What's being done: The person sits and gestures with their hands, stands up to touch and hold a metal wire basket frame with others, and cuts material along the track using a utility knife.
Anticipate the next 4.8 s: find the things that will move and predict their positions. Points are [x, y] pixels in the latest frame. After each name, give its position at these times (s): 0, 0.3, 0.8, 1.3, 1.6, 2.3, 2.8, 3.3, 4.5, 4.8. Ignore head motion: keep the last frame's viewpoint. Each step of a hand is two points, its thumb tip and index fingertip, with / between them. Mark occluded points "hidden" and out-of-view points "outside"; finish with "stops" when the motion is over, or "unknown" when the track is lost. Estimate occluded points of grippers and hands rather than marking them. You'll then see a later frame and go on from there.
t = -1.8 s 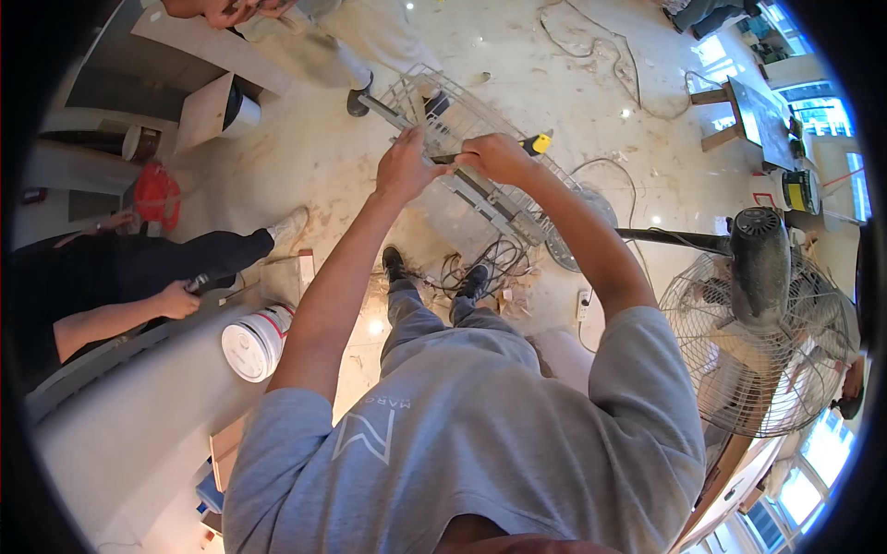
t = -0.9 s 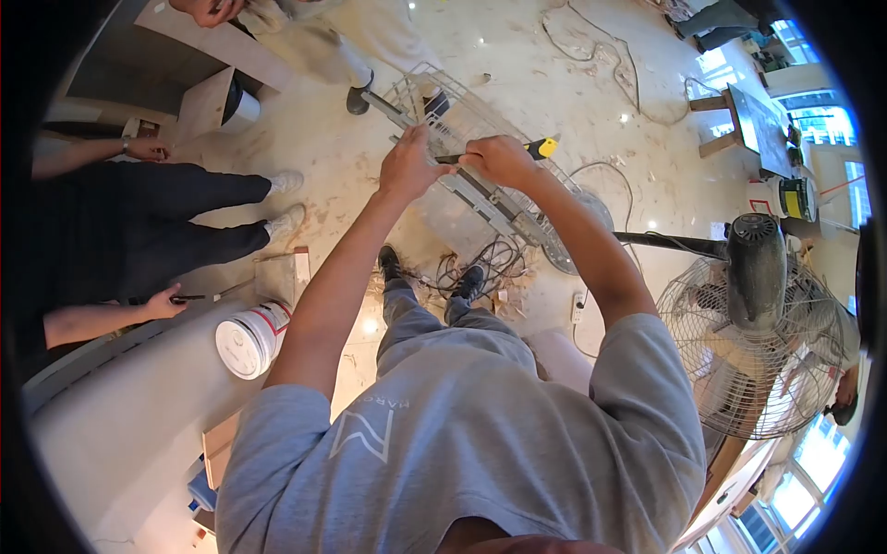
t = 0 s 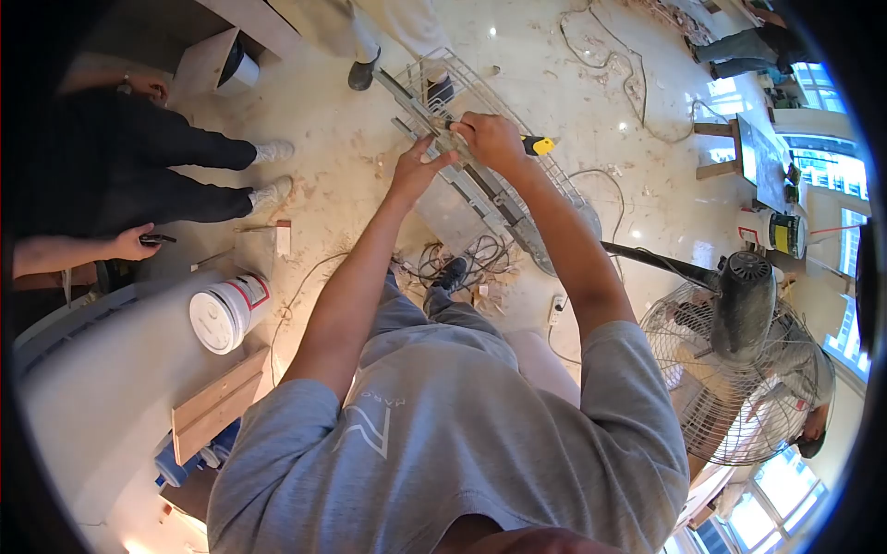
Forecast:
yellow and black utility knife: [502, 138] [499, 135] [501, 142] [502, 141] [503, 140] [510, 154] [561, 219] [646, 316] [741, 342] [745, 328]
left hand: [457, 155]/[430, 135] [454, 152]/[444, 141] [454, 150]/[451, 140] [454, 151]/[452, 141] [454, 151]/[452, 142] [455, 152]/[450, 140] [462, 166]/[463, 137] [452, 176]/[462, 170] [410, 256]/[403, 259] [410, 258]/[397, 263]
right hand: [454, 127]/[465, 130] [450, 129]/[465, 132] [457, 139]/[470, 141] [460, 139]/[473, 140] [459, 138]/[472, 138] [467, 151]/[480, 149] [552, 194]/[550, 201] [684, 303]/[674, 277] [781, 365]/[788, 349] [786, 350]/[790, 333]

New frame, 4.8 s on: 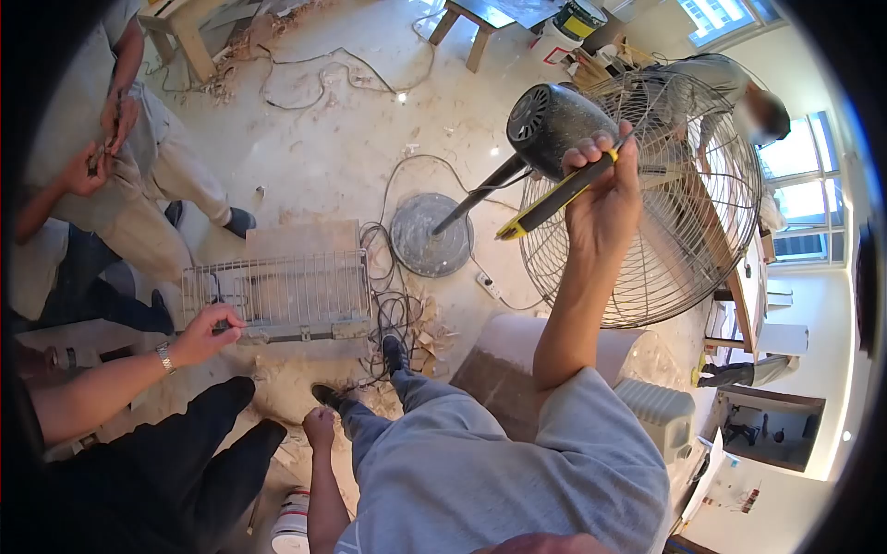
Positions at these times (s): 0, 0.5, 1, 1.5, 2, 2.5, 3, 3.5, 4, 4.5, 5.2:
yellow and black utility knife: [565, 194] [412, 334] [371, 386] [373, 398] [393, 394] [330, 410] [312, 423] [274, 400] [273, 392] [271, 384] [282, 384]
left hand: [329, 406]/[328, 416] [334, 394]/[334, 405] [351, 379]/[349, 369] [342, 380]/[342, 377] [348, 390]/[345, 377] [336, 398]/[331, 395] [324, 427]/[308, 419] [282, 395]/[253, 378] [282, 381]/[262, 359] [277, 379]/[263, 354] [288, 372]/[267, 350]
right hand: [637, 148]/[623, 125] [409, 282]/[398, 283] [352, 364]/[350, 351] [354, 379]/[345, 358] [377, 365]/[369, 360] [358, 390]/[351, 383] [510, 388]/[510, 380] [326, 377]/[326, 370] [268, 330]/[257, 324] [267, 329]/[260, 329] [261, 329]/[269, 324]

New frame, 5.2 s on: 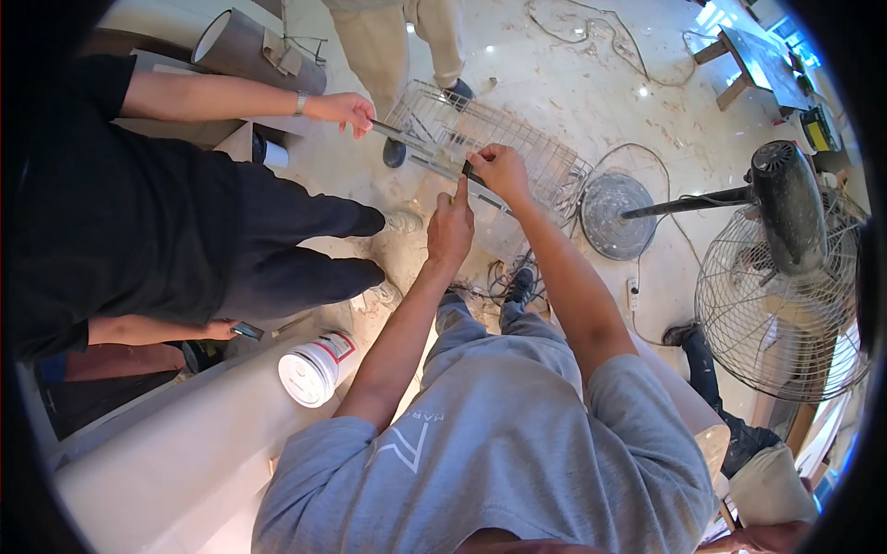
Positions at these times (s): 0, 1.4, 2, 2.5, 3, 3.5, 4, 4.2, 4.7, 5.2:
yellow and black utility knife: [452, 215] [496, 187] [486, 151] [491, 142] stops
left hand: [466, 209]/[462, 178] [433, 168]/[422, 158] [423, 136]/[422, 148] [429, 136]/[422, 145] [428, 143]/[426, 149] [429, 139]/[434, 145] [427, 139]/[431, 145] [428, 140]/[431, 148] stops
right hand: [471, 157]/[479, 161] [485, 174]/[489, 175] [452, 143]/[459, 145] [447, 140]/[459, 141] [448, 146]/[455, 145] [446, 139]/[457, 137] [443, 142]/[454, 140] stops

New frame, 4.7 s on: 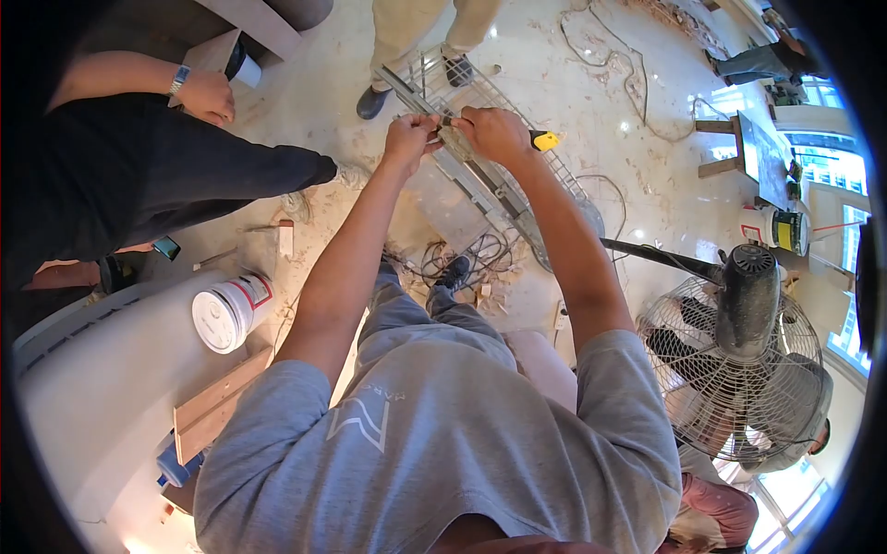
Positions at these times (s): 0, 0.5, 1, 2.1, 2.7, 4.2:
yellow and black utility knife: [502, 132] [503, 136] [506, 148] [507, 146] [512, 148] [498, 126]
left hand: [437, 114]/[435, 122] [439, 117]/[436, 124] [441, 126]/[440, 131] [445, 133]/[441, 136] [449, 142]/[442, 145] [441, 119]/[437, 125]
right hand: [459, 123]/[468, 123] [458, 126]/[470, 127] [463, 140]/[476, 141] [466, 143]/[480, 144] [468, 143]/[482, 142] [454, 123]/[468, 123]

